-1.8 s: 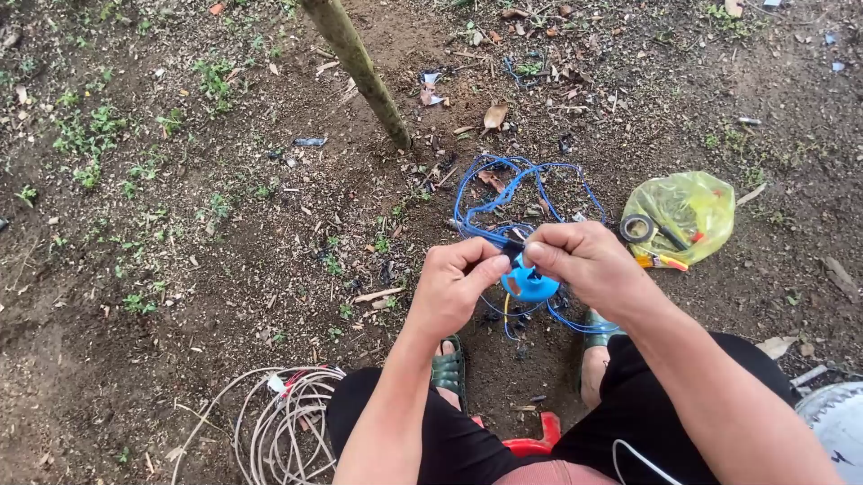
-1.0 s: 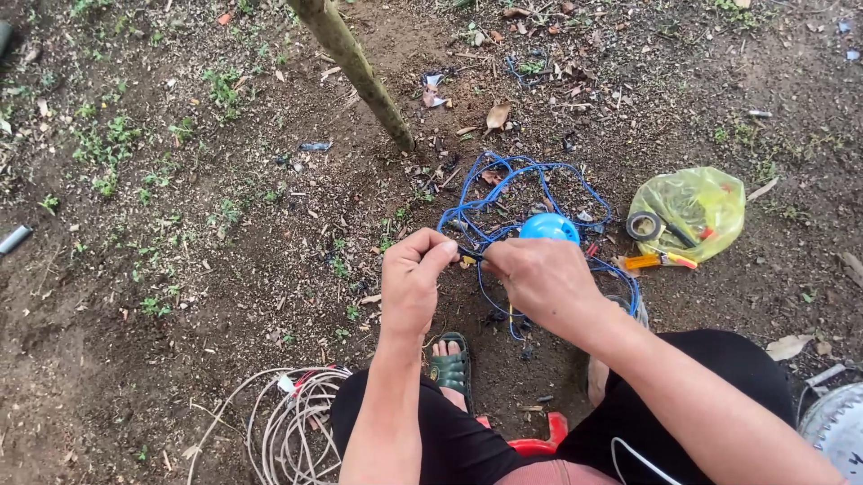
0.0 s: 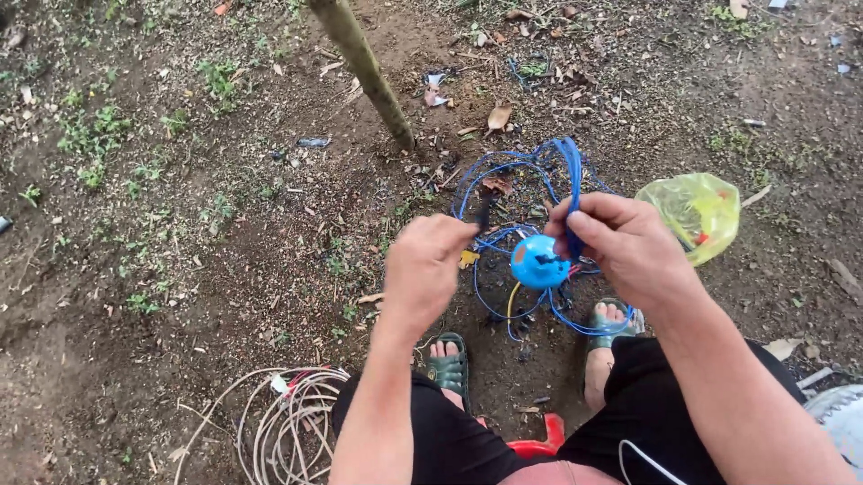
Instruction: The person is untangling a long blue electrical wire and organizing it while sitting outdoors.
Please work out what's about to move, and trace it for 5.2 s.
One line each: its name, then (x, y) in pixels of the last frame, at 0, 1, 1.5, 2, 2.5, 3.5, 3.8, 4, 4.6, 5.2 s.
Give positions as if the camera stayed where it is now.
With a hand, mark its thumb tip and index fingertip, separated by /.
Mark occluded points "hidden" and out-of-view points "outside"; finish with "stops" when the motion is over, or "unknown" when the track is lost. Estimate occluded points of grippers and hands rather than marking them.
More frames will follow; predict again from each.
blue light bulb with blue cord: (539, 263) (545, 280) (501, 319) (501, 296) (509, 290) (523, 316) (423, 271) (426, 287) (503, 301) (508, 301)
long strip of black tape: hidden (549, 258) (487, 253) (486, 239) (500, 231) (521, 247) (490, 222) (519, 224) (528, 228) (494, 262)
left hand: (461, 236)/(478, 234) (549, 268)/(562, 270) (496, 263)/(514, 260) (487, 250)/(498, 252) (499, 245)/(503, 239) (515, 271)/(538, 255) (494, 254)/(500, 222) (504, 261)/(514, 256) (518, 240)/(529, 225) (490, 212)/(505, 227)
right hand: (569, 219)/(556, 213) (586, 164)/(566, 158) (564, 204)/(566, 201) (484, 252)/(499, 231) (522, 217)/(520, 227) (513, 221)/(513, 205) (562, 179)/(565, 152) (494, 234)/(501, 208) (522, 236)/(536, 245) (488, 266)/(505, 270)

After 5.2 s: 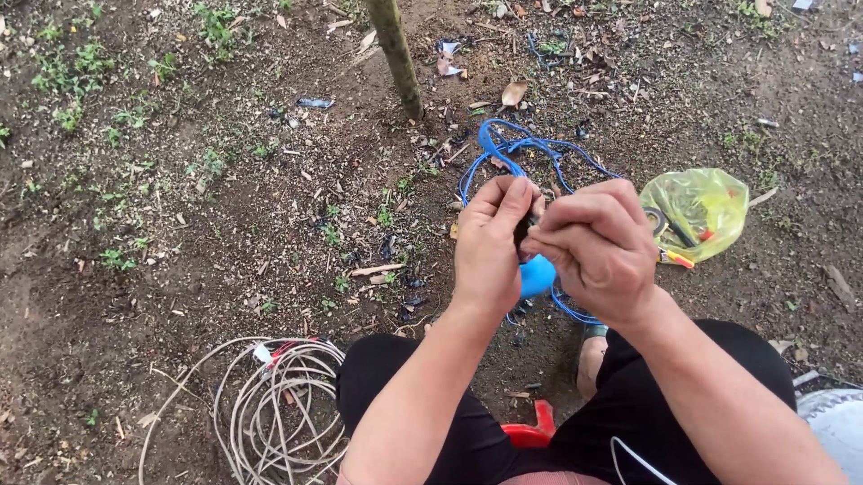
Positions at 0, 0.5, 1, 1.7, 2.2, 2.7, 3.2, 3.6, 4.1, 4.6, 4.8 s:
blue light bulb with blue cord: (535, 275) (515, 258) (501, 259) (563, 264) (575, 273) (577, 227) (564, 285) (561, 308) (590, 230) (575, 230) (570, 245)
long strip of black tape: (523, 232) (526, 214) (529, 196) (545, 222) (500, 221) (484, 237) (552, 207) (515, 200) (557, 209) (485, 214) (483, 215)
left hand: (521, 179)/(535, 196) (530, 201)/(553, 209) (501, 184)/(523, 181) (538, 215)/(544, 229) (490, 213)/(496, 225) (463, 195)/(470, 209) (527, 255)/(541, 236) (527, 202)/(538, 222) (539, 221)/(546, 236) (475, 211)/(468, 224) (487, 202)/(490, 222)
right hand: (522, 233)/(537, 240) (553, 170)/(562, 178) (509, 239)/(503, 245) (577, 194)/(569, 239) (539, 219)/(543, 246) (509, 257)/(525, 274) (559, 230)/(567, 267) (557, 237)/(559, 271) (585, 173)/(576, 202) (520, 259)/(538, 278) (537, 243)/(552, 260)

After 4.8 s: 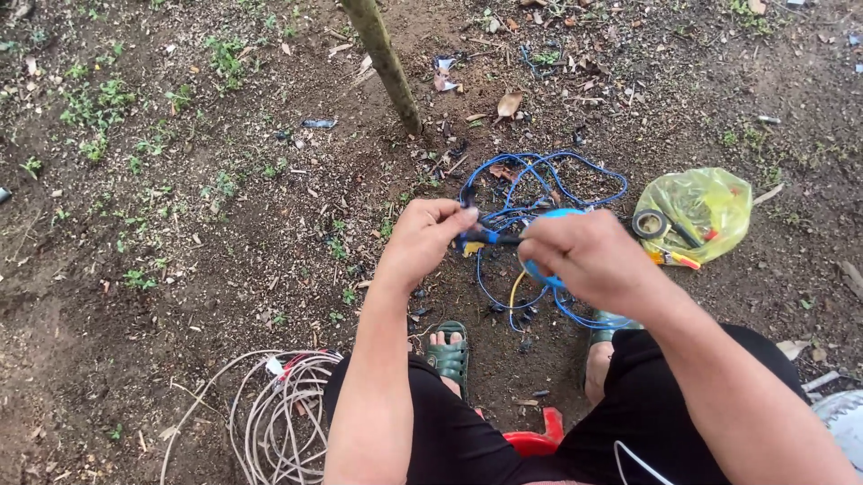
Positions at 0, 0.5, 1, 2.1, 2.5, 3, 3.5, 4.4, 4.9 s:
blue light bulb with blue cord: (556, 248) (562, 255) (547, 291) (549, 274) (574, 279) (539, 314) (587, 261) (578, 274) (555, 284)
long strip of black tape: (472, 222) (524, 185) (510, 211) (493, 243) (507, 236) (529, 209) (526, 251) (534, 193) (538, 267)
left hand: (475, 210)/(479, 229) (486, 225)/(465, 204) (528, 235)/(516, 235) (473, 210)/(469, 237) (488, 247)/(487, 272) (531, 233)/(538, 250) (523, 271)/(494, 303) (528, 258)/(530, 198) (537, 242)/(535, 259)
right hand: (523, 247)/(539, 264) (552, 214)/(540, 168) (549, 211)/(543, 247) (523, 286)/(540, 303) (545, 243)/(551, 272) (550, 232)/(551, 266) (551, 221)/(569, 254) (569, 214)/(564, 243) (550, 225)/(555, 249)

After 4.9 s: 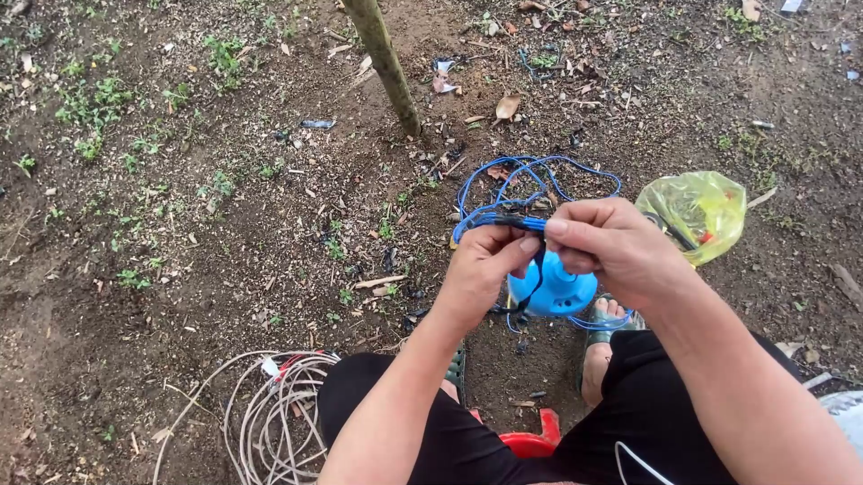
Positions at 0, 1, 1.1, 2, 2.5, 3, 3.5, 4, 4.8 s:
blue light bulb with blue cord: (553, 283) (540, 243) (541, 251) (542, 295) (538, 254) (544, 295) (541, 272) (603, 217) (566, 274)
long strip of black tape: (535, 267) (500, 249) (497, 255) (456, 243) (493, 182) (518, 239) (531, 213) (490, 245) (422, 222)
left hand: (535, 242)/(533, 259) (486, 240)/(471, 252) (491, 235)/(481, 251) (441, 197)/(437, 192) (526, 229)/(516, 215) (520, 228)/(512, 211) (530, 223)/(534, 244) (465, 238)/(456, 266) (383, 223)/(349, 146)
right hand: (547, 225)/(552, 248) (525, 251)/(517, 250) (518, 254)/(511, 255) (561, 247)/(555, 279) (563, 211)/(557, 243) (566, 203)/(557, 233) (552, 208)/(548, 235) (518, 238)/(527, 253) (556, 232)/(557, 261)

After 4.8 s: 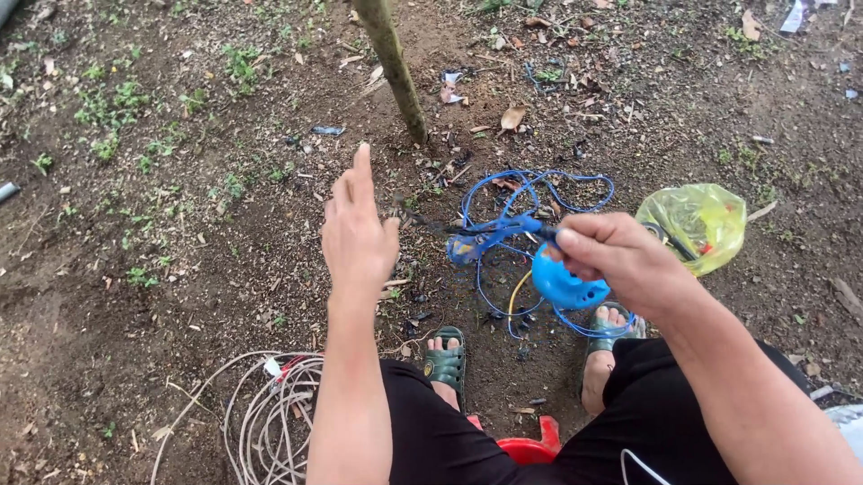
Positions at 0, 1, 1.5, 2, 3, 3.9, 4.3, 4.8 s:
blue light bulb with blue cord: (569, 275) (606, 212) (521, 328) (557, 255) (539, 294) (538, 322) (545, 347) (503, 287)
long strip of black tape: (429, 224) (502, 243) (359, 173) (365, 178) (380, 191) stops
left hand: (391, 223)/(361, 147) (489, 241)/(477, 273) (362, 205)/(367, 206) (375, 225)/(375, 160) (386, 182)/(414, 188) (549, 276)/(562, 271) (549, 298)/(560, 295) (483, 240)/(489, 232)
right hand: (560, 234)/(561, 263) (531, 243)/(540, 254) (542, 248)/(522, 260) (555, 235)/(539, 217) (521, 265)/(499, 241) (610, 158)/(599, 137) (564, 171)/(541, 196) (510, 257)/(505, 252)

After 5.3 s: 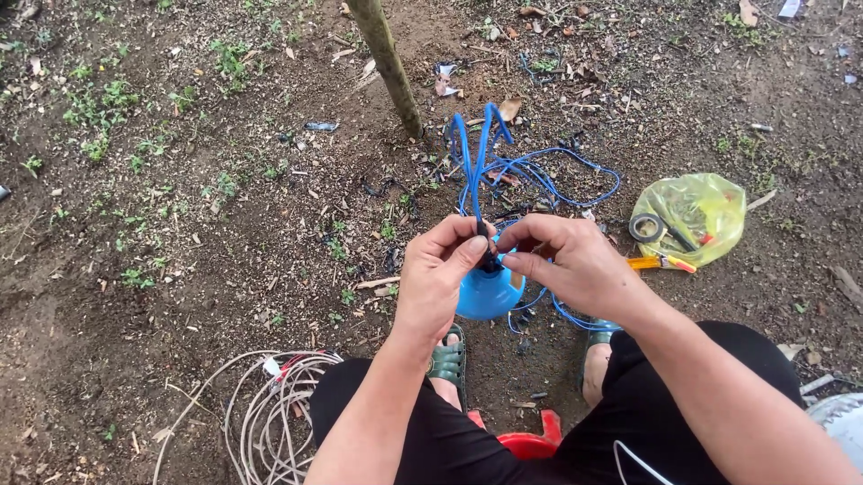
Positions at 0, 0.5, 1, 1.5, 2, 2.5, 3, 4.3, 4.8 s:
blue light bulb with blue cord: (488, 286) (507, 283) (502, 273) (501, 273) (494, 270) (490, 256) (501, 262) (502, 258) (505, 248)
left hand: (483, 238)/(490, 231) (486, 236)/(496, 220) (474, 231)/(478, 220) (449, 219)/(455, 210) (431, 217)/(438, 207) (487, 245)/(454, 177) (490, 239)/(492, 218) (487, 253)/(494, 259) (495, 230)/(490, 230)
right hand: (504, 256)/(501, 247) (504, 243)/(496, 234) (505, 254)/(491, 239) (509, 256)/(490, 235) (497, 246)/(497, 241) (502, 239)/(501, 246) (504, 239)/(508, 242) (504, 248)/(514, 248) (507, 226)/(514, 233)

